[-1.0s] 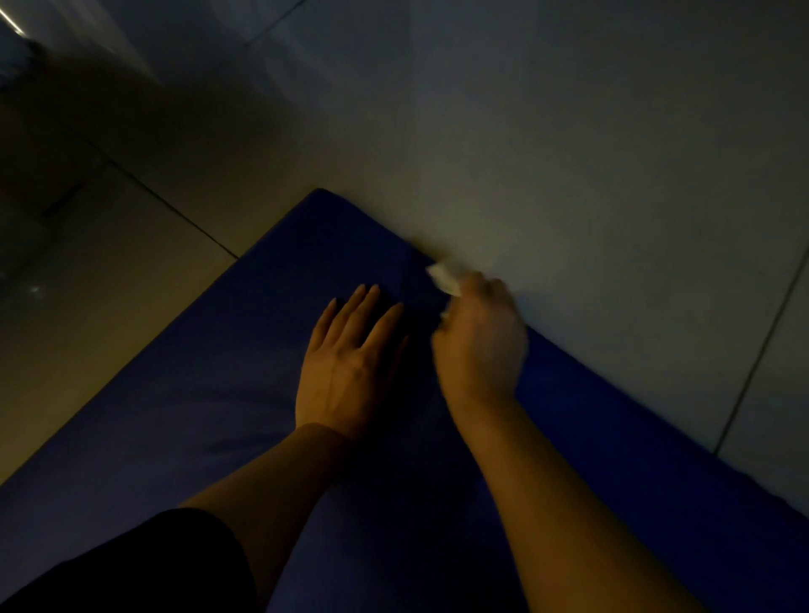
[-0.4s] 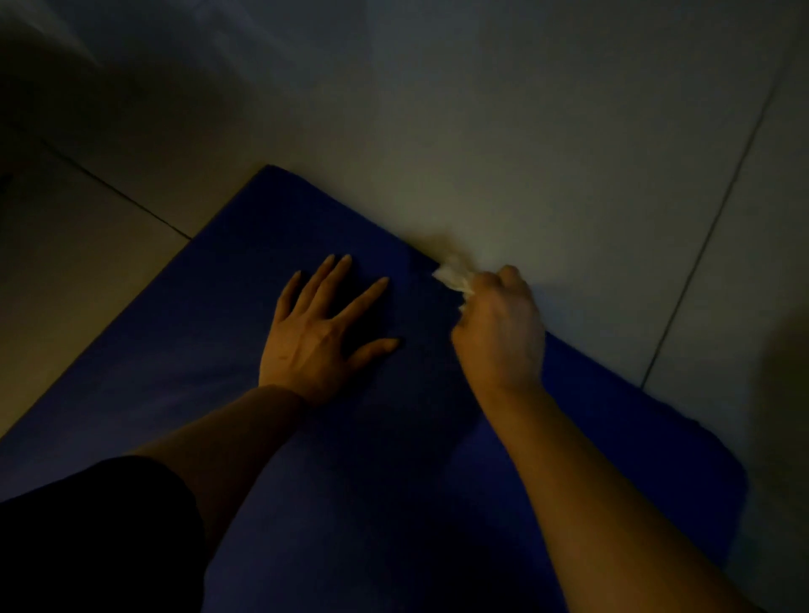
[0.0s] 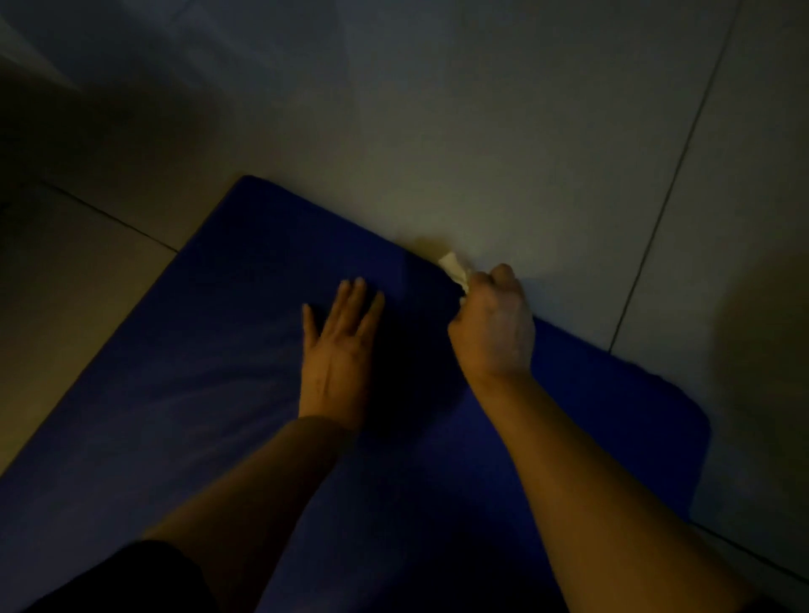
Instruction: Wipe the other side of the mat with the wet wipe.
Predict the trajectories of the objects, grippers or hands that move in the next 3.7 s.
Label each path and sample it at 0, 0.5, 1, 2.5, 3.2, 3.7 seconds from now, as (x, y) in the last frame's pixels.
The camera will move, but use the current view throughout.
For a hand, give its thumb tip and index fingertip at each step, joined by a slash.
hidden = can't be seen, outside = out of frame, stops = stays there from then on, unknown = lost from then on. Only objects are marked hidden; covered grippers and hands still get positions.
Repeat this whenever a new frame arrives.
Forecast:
white wet wipe: (456, 272) (517, 325) (612, 356) (693, 438) (656, 550) (651, 594)
left hand: (381, 338)/(379, 286) (486, 392)/(473, 345) (480, 402)/(505, 356) (622, 473)/(621, 416) (610, 581)/(607, 513) outside/(588, 593)
right hand: (477, 303)/(478, 297) (535, 358)/(533, 342) (623, 389)/(621, 379) (700, 458)/(705, 444) (673, 568)/(676, 564) outside/(656, 599)

